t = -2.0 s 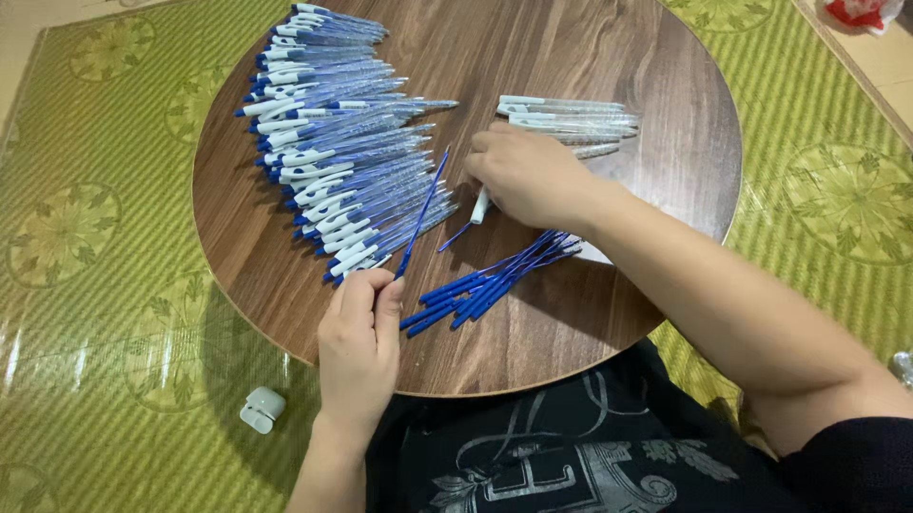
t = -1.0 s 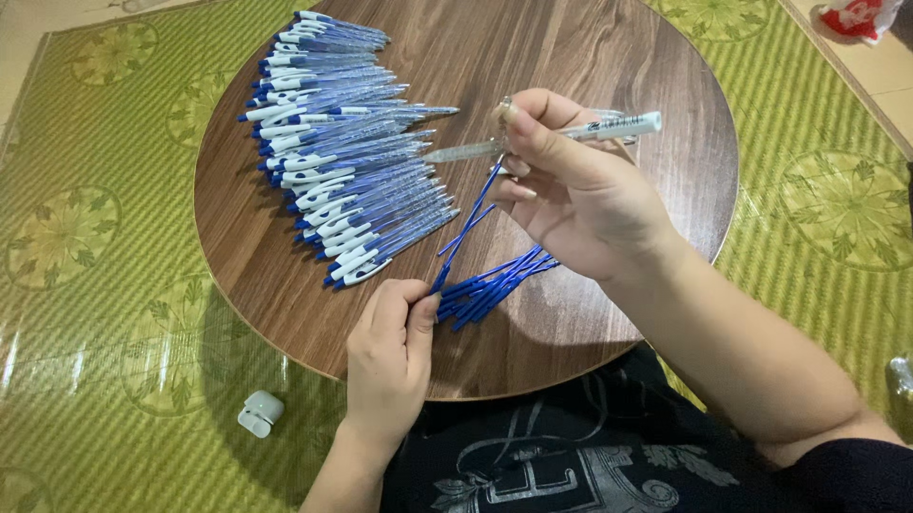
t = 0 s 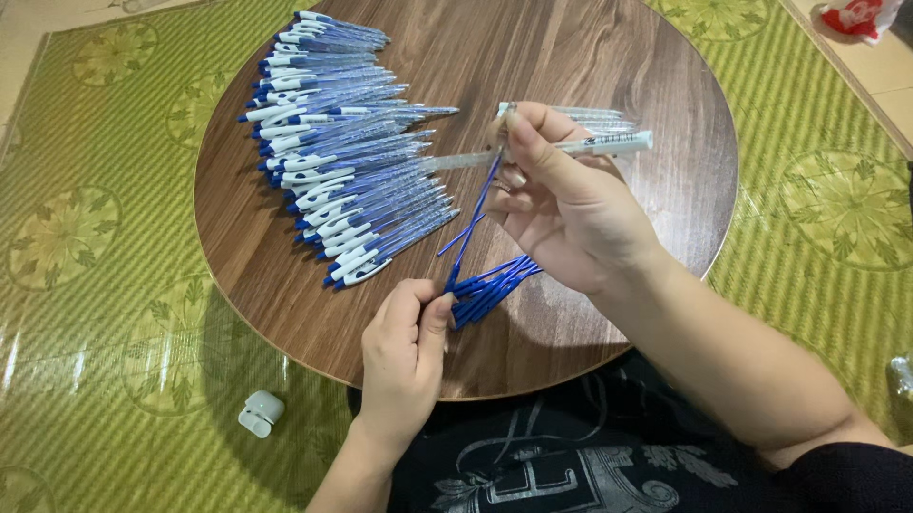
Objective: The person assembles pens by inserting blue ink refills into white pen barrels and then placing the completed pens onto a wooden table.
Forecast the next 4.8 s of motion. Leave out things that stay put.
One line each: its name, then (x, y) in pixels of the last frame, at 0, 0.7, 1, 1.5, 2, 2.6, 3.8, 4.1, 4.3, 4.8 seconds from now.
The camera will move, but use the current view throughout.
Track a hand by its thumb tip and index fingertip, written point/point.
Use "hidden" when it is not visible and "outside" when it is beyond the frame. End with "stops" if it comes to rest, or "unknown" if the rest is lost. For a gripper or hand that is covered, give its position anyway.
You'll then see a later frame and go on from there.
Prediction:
clear pen barrel with white clip: (542, 151) (541, 168) (546, 185) (647, 67) (629, 86) (558, 222) (331, 146) (341, 150) (341, 150) hidden
blue ink refill with plunger: (474, 221) (471, 227) (465, 213) (479, 219) (483, 233) (461, 269) hidden hidden hidden hidden
left hand: (443, 301)/(444, 317) (442, 301)/(446, 308) (429, 292)/(435, 299) (427, 298)/(430, 300) (432, 297)/(428, 297) (479, 278)/(465, 265) (239, 153)/(259, 172) (264, 178)/(267, 179) (266, 180)/(265, 176) (420, 237)/(418, 237)
right hand: (515, 127)/(514, 127) (491, 157)/(496, 148) (516, 206)/(512, 151) (608, 57)/(626, 57) (590, 80)/(590, 86) (532, 229)/(532, 222) (562, 157)/(556, 134) (577, 145)/(573, 129) (576, 148)/(569, 134) (582, 159)/(573, 152)

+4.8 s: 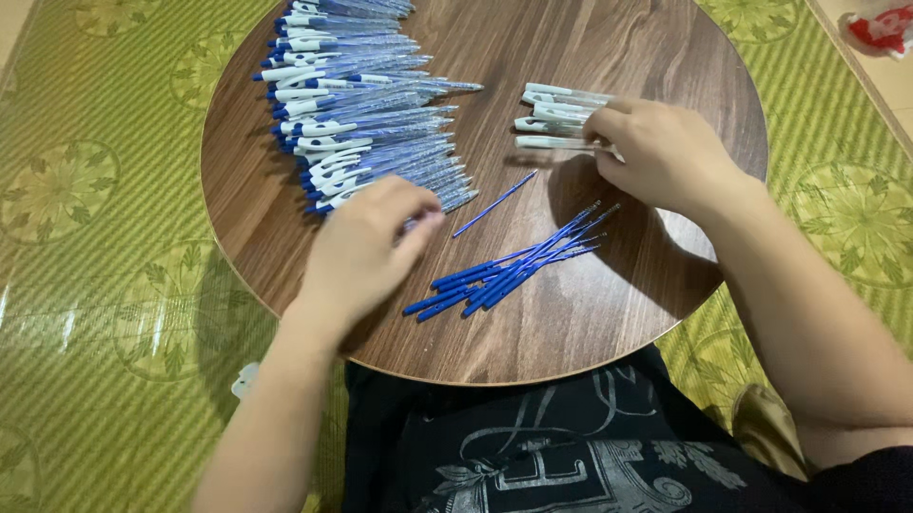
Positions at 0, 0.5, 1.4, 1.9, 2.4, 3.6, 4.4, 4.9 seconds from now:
clear pen barrel with white clip: (573, 144) (605, 148) (599, 156) (605, 150) (624, 117) (579, 223) (599, 256) (588, 254)
thin blue ink refill: (495, 204) (501, 207) (499, 201) (502, 173) hidden hidden hidden hidden
left hand: (438, 217)/(434, 217) (458, 231)/(436, 232) (452, 221)/(435, 223) (398, 179)/(427, 197) (470, 236)/(468, 208) (456, 276)/(452, 260) (456, 271)/(485, 251) (463, 256)/(458, 282)
right hand: (606, 150)/(597, 142) (634, 131)/(626, 135) (628, 145)/(619, 139) (616, 151)/(611, 145) (613, 147)/(616, 122) (567, 227)/(566, 218) (591, 259)/(558, 254) (572, 266)/(569, 248)

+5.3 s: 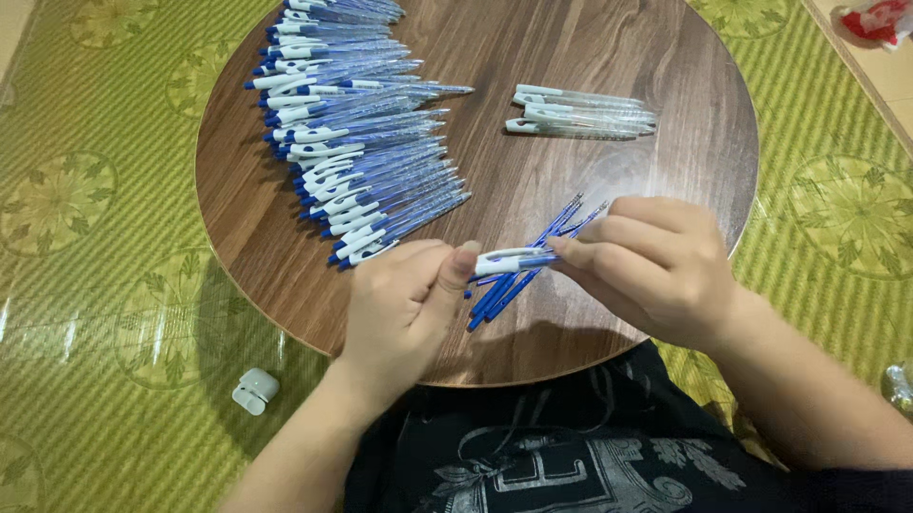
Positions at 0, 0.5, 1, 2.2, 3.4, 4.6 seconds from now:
clear pen barrel with white clip: (556, 256) (556, 266) (562, 307) (392, 173) hidden hidden
clear pen barrel with white clip: hidden hidden hidden (585, 125) (583, 139) (632, 158)
blue ink refill with plunger: hidden hidden hidden (495, 262) (498, 261) (490, 213)
left hand: (469, 255)/(440, 306) (472, 264)/(450, 296) (480, 300)/(462, 304) (291, 165)/(319, 217) (459, 284)/(448, 277) (427, 246)/(412, 245)
right hand: (545, 256)/(575, 257) (553, 273)/(547, 254) (564, 306)/(563, 349) (592, 234)/(588, 206) (603, 136)/(601, 132) (650, 157)/(644, 148)

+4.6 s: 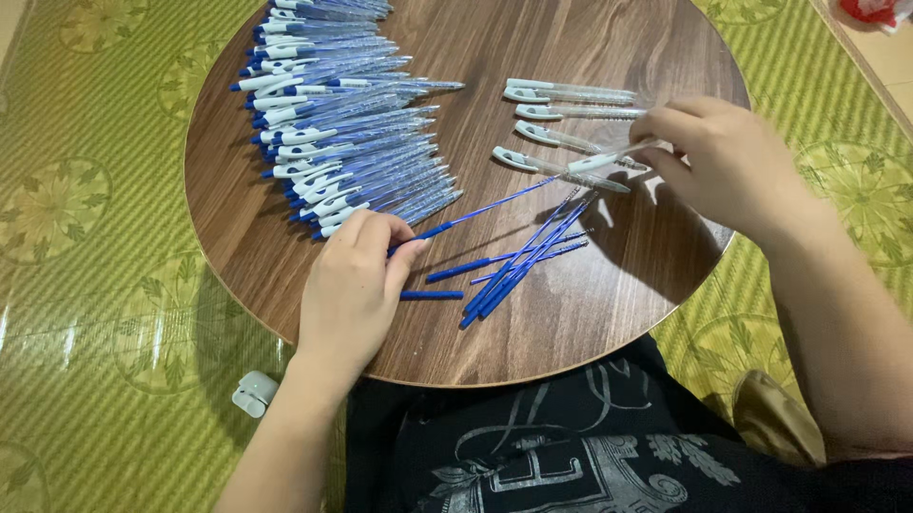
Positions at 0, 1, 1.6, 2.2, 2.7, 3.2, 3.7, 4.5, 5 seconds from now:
clear pen barrel with white clip: (628, 151) (553, 225) (538, 231) (543, 259) (538, 250) (317, 129) (343, 125) hidden hidden
blue ink refill with plunger: (482, 211) (471, 235) hidden hidden hidden hidden hidden hidden hidden
clear pen barrel with white clip: (559, 170) (559, 170) (559, 170) (559, 170) (559, 170) (559, 170) (559, 170) (586, 148) (606, 127)
blue ink refill with plunger: (502, 258) (502, 258) (502, 258) (502, 258) (502, 258) (502, 258) (502, 258) (516, 249) (502, 236)
left hand: (419, 245)/(405, 245) (470, 244)/(474, 230) (462, 230)/(454, 304) (458, 264)/(437, 283) (448, 240)/(421, 300) (214, 133)/(249, 189) (214, 108)/(221, 181) (465, 263)/(435, 257) (455, 251)/(428, 256)
right hand: (645, 150)/(639, 141) (553, 235)/(533, 223) (553, 201)/(546, 219) (542, 272)/(533, 251) (543, 234)/(540, 236) (579, 194)/(569, 168) (595, 174)/(587, 153) (605, 159)/(607, 146) (642, 148)/(635, 131)

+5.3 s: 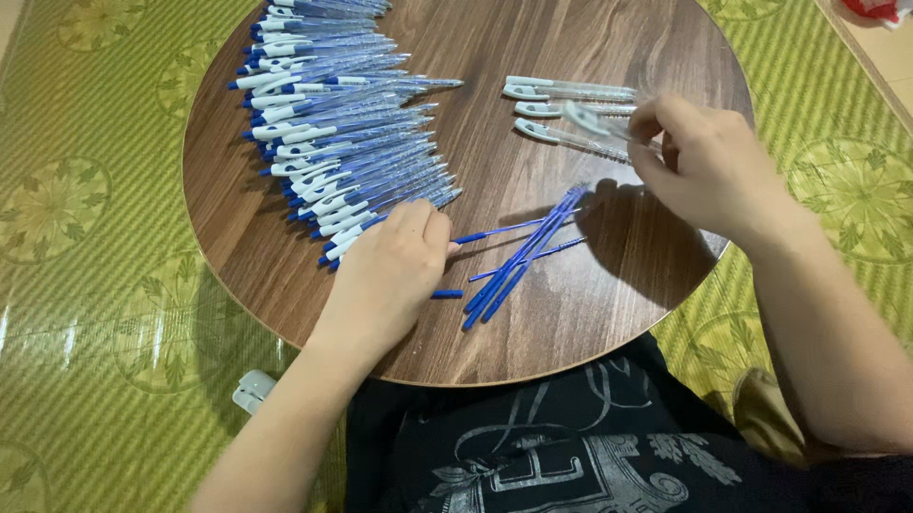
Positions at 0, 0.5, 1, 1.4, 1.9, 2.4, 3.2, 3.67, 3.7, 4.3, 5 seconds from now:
clear pen barrel with white clip: (616, 131) (617, 220) (641, 216) (633, 139) (603, 162) (569, 205) (519, 239) (363, 154) (362, 154) hidden hidden
blue ink refill with plunger: (502, 229) (498, 233) (482, 213) (479, 207) (493, 216) (475, 215) hidden hidden hidden hidden hidden
clear pen barrel with white clip: (576, 141) (576, 141) (576, 141) (576, 141) (576, 141) (576, 141) (576, 141) (576, 141) (576, 141) (585, 152) (600, 148)
left hand: (454, 246)/(432, 248) (448, 245)/(433, 250) (434, 240)/(414, 239) (420, 244)/(401, 240) (439, 238)/(416, 244) (456, 222)/(464, 208) (468, 269)/(471, 237) (299, 165)/(294, 161) (302, 165)/(297, 161) (349, 185)/(345, 166) (487, 298)/(461, 294)
right hand: (639, 152)/(636, 137) (586, 205)/(571, 188) (605, 203)/(594, 179) (644, 139)/(657, 121) (607, 168)/(608, 147) (569, 213)/(556, 199) (517, 236)/(523, 226) (595, 165)/(590, 155) (599, 161)/(593, 147) (612, 155)/(605, 142) (632, 154)/(618, 138)

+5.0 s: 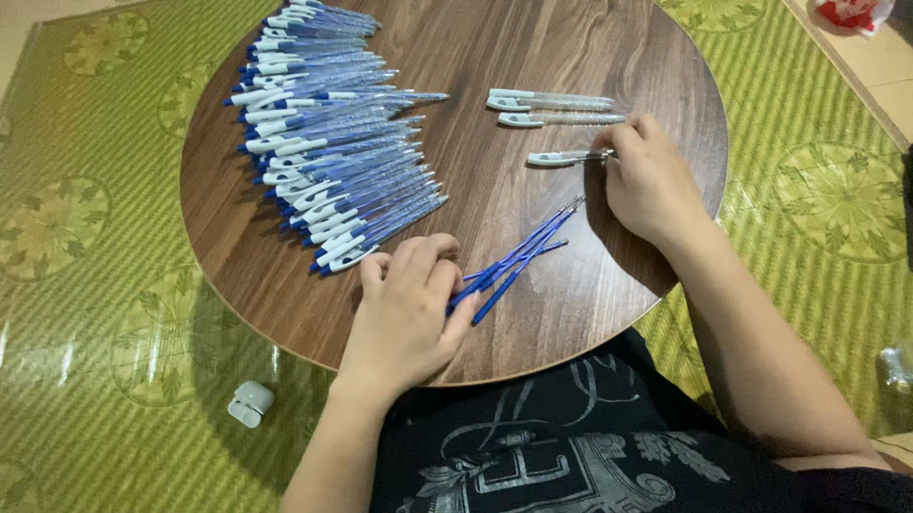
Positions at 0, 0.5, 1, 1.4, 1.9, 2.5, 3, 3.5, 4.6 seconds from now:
clear pen barrel with white clip: (582, 155) (598, 158) (607, 143) (600, 178) (626, 168) (623, 180) (656, 184) (615, 183) (608, 157)
blue ink refill with plunger: (511, 259) (499, 239) (479, 220) (476, 215) (492, 224) (494, 226) (496, 235) (480, 222) (473, 232)
left hand: (474, 301)/(449, 297) (457, 271)/(437, 281) (438, 264)/(419, 273) (427, 259)/(417, 269) (439, 268)/(428, 272) (439, 268)/(428, 270) (430, 267)/(423, 269) (411, 264)/(412, 268) (414, 263)/(411, 268)
right hand: (614, 160)/(600, 146) (619, 164)/(619, 148) (610, 140)/(600, 128) (572, 174)/(572, 163) (578, 175)/(575, 170) (572, 187)/(575, 187) (576, 213)/(583, 193) (599, 177)/(588, 151) (598, 160)/(604, 150)

